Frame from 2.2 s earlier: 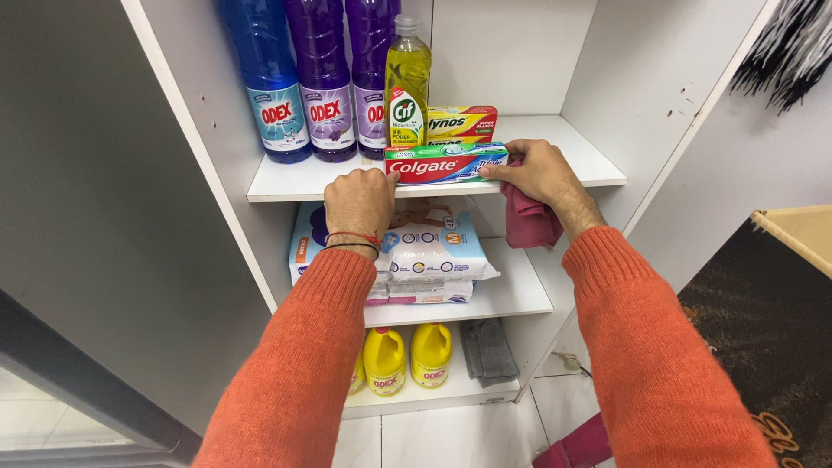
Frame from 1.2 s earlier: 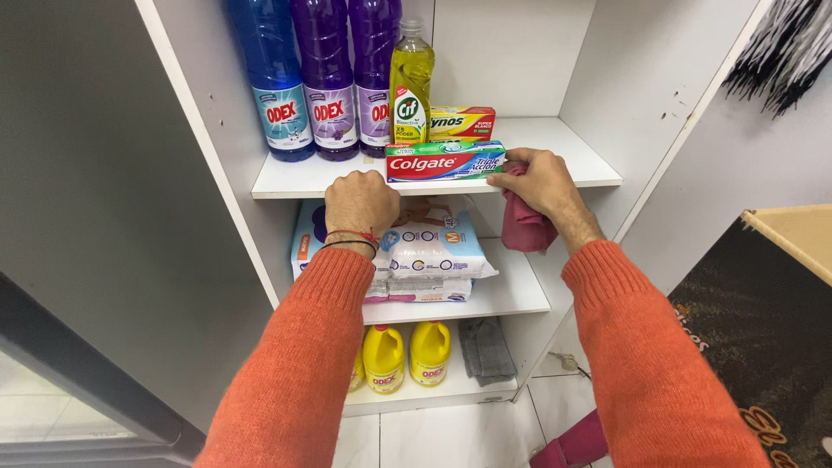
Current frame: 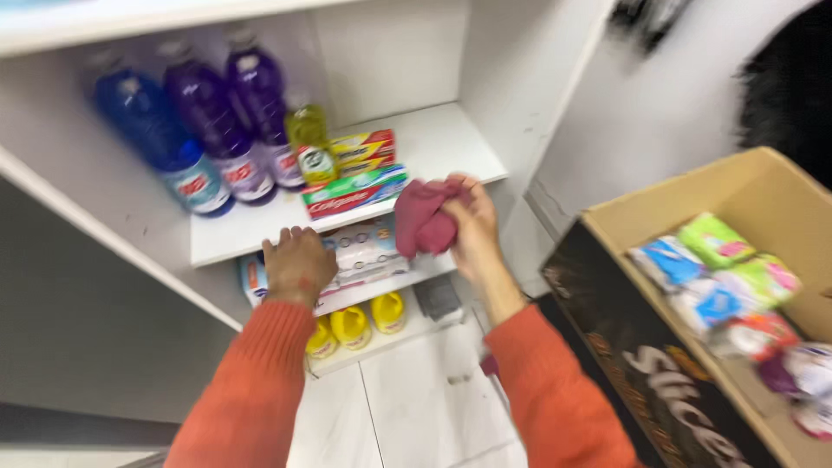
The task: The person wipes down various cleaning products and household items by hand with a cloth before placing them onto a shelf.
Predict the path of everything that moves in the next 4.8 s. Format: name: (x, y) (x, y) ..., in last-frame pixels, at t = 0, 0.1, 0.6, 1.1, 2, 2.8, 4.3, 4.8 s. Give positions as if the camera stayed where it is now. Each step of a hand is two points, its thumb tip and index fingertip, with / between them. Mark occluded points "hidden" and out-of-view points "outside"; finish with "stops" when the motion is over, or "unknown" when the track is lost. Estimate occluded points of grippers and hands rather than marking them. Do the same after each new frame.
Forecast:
dark pink cloth: (425, 217) (443, 245) outside outside (810, 403) (774, 351) (802, 351) (591, 424)
green Ladysoft pad pack: (761, 281) (761, 281) (761, 281) (761, 281) (761, 281) (762, 282) (722, 277) (540, 353)
green Ladysoft pad pack: (714, 241) (714, 241) (714, 241) (714, 241) (714, 241) (721, 242) (774, 240) (535, 275)
blue and white She liner pack: (709, 304) (709, 304) (709, 304) (709, 304) (711, 318) (678, 320) stops
left hand: (332, 252)/(311, 241) (394, 255)/(375, 230) (687, 458)/(684, 462) outside (727, 321)/(657, 306) (751, 254)/(701, 220) (696, 279)/(716, 255) (512, 390)/(532, 316)
right hand: (440, 200)/(450, 176) (453, 223)/(460, 206) outside/(736, 457) outside (830, 400)/(820, 414) (773, 300)/(772, 314) (769, 269)/(775, 256) (521, 334)/(533, 287)

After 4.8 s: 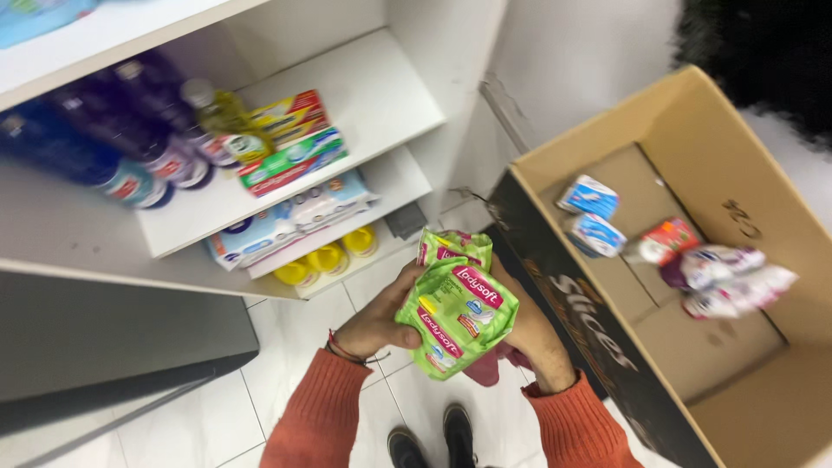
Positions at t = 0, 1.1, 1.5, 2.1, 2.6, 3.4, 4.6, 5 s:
dark pink cloth: (491, 364) (405, 270) (364, 335) (380, 281) (393, 262) (368, 275) (410, 179) (397, 137)
green Ladysoft pad pack: (458, 316) (329, 292) (334, 285) (344, 324) (366, 288) (336, 302) (382, 165) (363, 120)
green Ladysoft pad pack: (455, 248) (308, 257) (304, 277) (303, 300) (281, 294) (288, 291) (293, 233) (250, 214)
left hand: (431, 356)/(454, 283) (332, 296)/(309, 260) (328, 293)/(325, 270) (360, 344)/(329, 294) (287, 324)/(267, 275) (270, 312)/(285, 264) (318, 255)/(282, 219) (274, 231)/(208, 203)
right hand: (441, 307)/(456, 254) (413, 242)/(415, 228) (354, 345)/(325, 323) (362, 295)/(364, 250) (382, 263)/(384, 232) (350, 297)/(345, 267) (377, 159)/(409, 114) (364, 114)/(396, 74)

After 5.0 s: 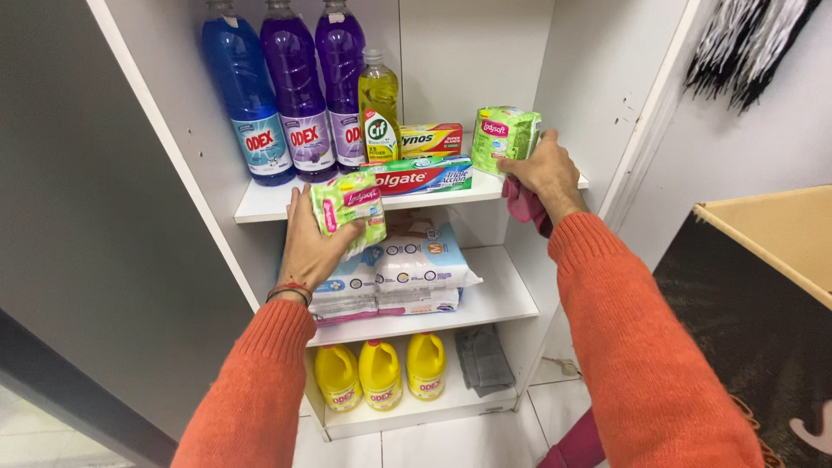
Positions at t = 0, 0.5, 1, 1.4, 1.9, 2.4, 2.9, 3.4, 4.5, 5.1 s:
dark pink cloth: (524, 203) (499, 183) (488, 181) (499, 189) (494, 244) (397, 306) (472, 259) (418, 288) (549, 225) (504, 132)
green Ladysoft pad pack: (504, 140) (478, 126) (459, 124) stops
green Ladysoft pad pack: (348, 212) (337, 215) (336, 221) (334, 218) (375, 247) (396, 239) (412, 268) (401, 233) (540, 140) (484, 65)
left hand: (367, 227)/(316, 192) (353, 223)/(320, 216) (349, 229)/(319, 221) (347, 223)/(319, 218) (401, 266)/(357, 229) (363, 224)/(368, 215) (381, 238)/(393, 223) (376, 227)/(387, 222) (360, 227)/(328, 200) (365, 216)/(329, 225)
right hand: (497, 163)/(539, 140) (477, 151)/(505, 125) (462, 153)/(480, 139) (480, 147)/(506, 148) (522, 229)/(515, 218) (400, 332)/(380, 303) (486, 261)/(458, 249) (438, 307)/(411, 280) (526, 162)/(549, 143) (481, 75)/(511, 64)

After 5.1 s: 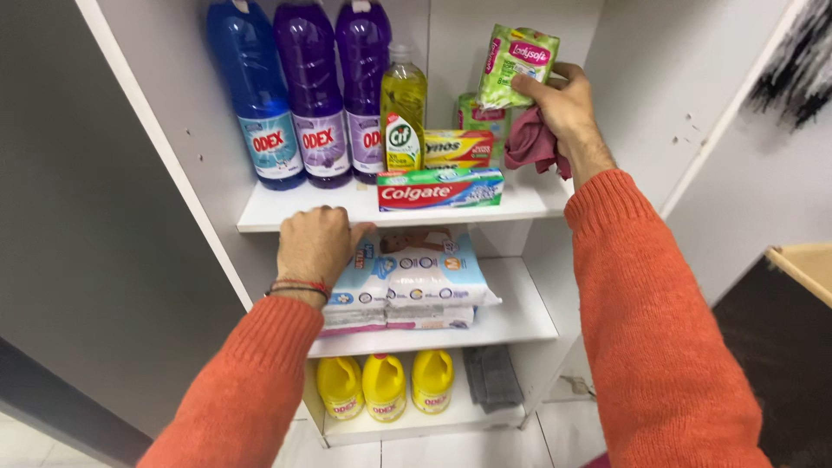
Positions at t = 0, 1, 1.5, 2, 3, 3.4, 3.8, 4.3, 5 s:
dark pink cloth: (533, 143) (519, 139) (576, 207) (708, 336) outside outside outside outside outside
green Ladysoft pad pack: (517, 68) (490, 68) (498, 80) stops
blue and white She liner pack: hidden hidden hidden hidden outside outside outside outside (800, 321)
left hand: (375, 227)/(336, 235) (377, 231)/(340, 237) (379, 226)/(346, 228) (559, 263)/(544, 208) outside outside outside outside (761, 268)/(818, 295)
right hand: (513, 79)/(546, 67) (490, 97)/(536, 75) (571, 132)/(584, 126) (697, 326)/(752, 259) outside outside outside outside outside

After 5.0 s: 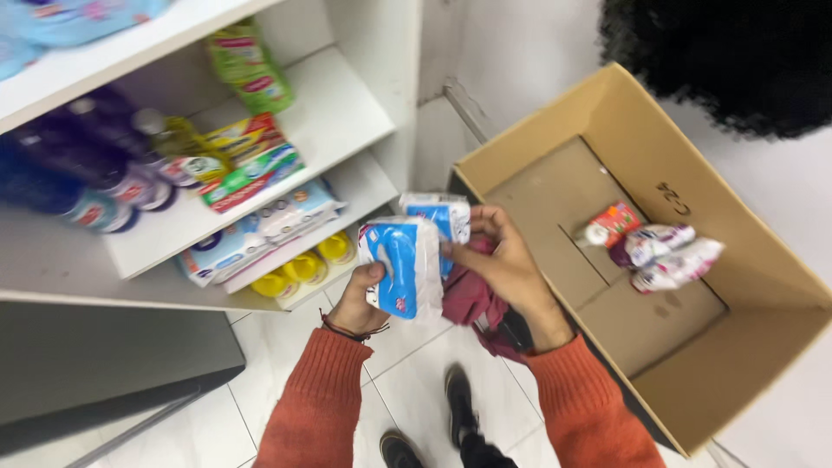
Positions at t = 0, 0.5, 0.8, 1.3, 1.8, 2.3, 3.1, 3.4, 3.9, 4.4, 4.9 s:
dark pink cloth: (471, 294) (380, 282) (341, 239) (310, 285) (323, 295) (349, 299) (351, 306) (357, 303) (334, 306) (309, 313) (343, 316)
blue and white She liner pack: (400, 268) (306, 286) (299, 292) (285, 298) (291, 323) (308, 327) (296, 317) (309, 313) (296, 296) (289, 283) (321, 298)
blue and white She liner pack: (439, 224) (325, 257) (313, 267) (295, 262) (296, 296) (319, 280) (312, 291) (304, 285) (297, 291) (290, 298) (283, 304)
left hand: (380, 258)/(413, 246) (292, 287)/(307, 271) (291, 293)/(301, 280) (269, 306)/(280, 275) (290, 330)/(288, 300) (300, 341)/(306, 301) (281, 337)/(292, 288) (302, 331)/(298, 294) (287, 312)/(289, 288) (299, 298)/(301, 283) (336, 321)/(311, 302)
right hand: (442, 251)/(461, 214) (364, 246)/(364, 248) (364, 221)/(348, 226) (323, 312)/(311, 313) (314, 332)/(311, 269) (339, 273)/(321, 265) (327, 285)/(342, 293) (340, 286)/(338, 282) (354, 314)/(329, 322) (335, 349)/(308, 334) (340, 293)/(321, 273)

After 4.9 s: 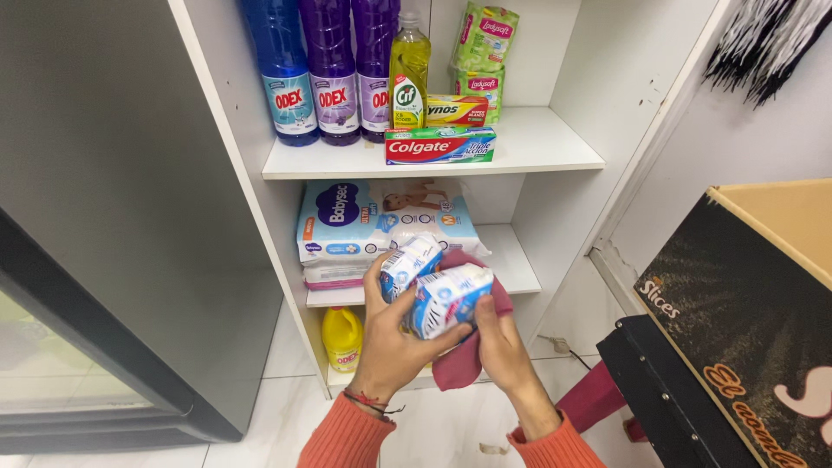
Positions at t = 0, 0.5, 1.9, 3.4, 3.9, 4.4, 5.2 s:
dark pink cloth: (465, 344) (467, 307) (514, 336) (533, 183) (527, 184) (541, 213) (822, 326)
blue and white She liner pack: (450, 299) (423, 315) (505, 278) (496, 125) stops
blue and white She liner pack: (410, 265) (415, 258) (502, 226) (526, 121) stops
left hand: (466, 327)/(438, 293) (447, 321)/(445, 285) (513, 260)/(446, 180) unknown
right hand: (486, 294)/(460, 273) (471, 343)/(454, 334) (501, 296)/(524, 224) (491, 143)/(535, 102) (498, 148)/(546, 109) (550, 175)/(572, 153) outside/(829, 295)

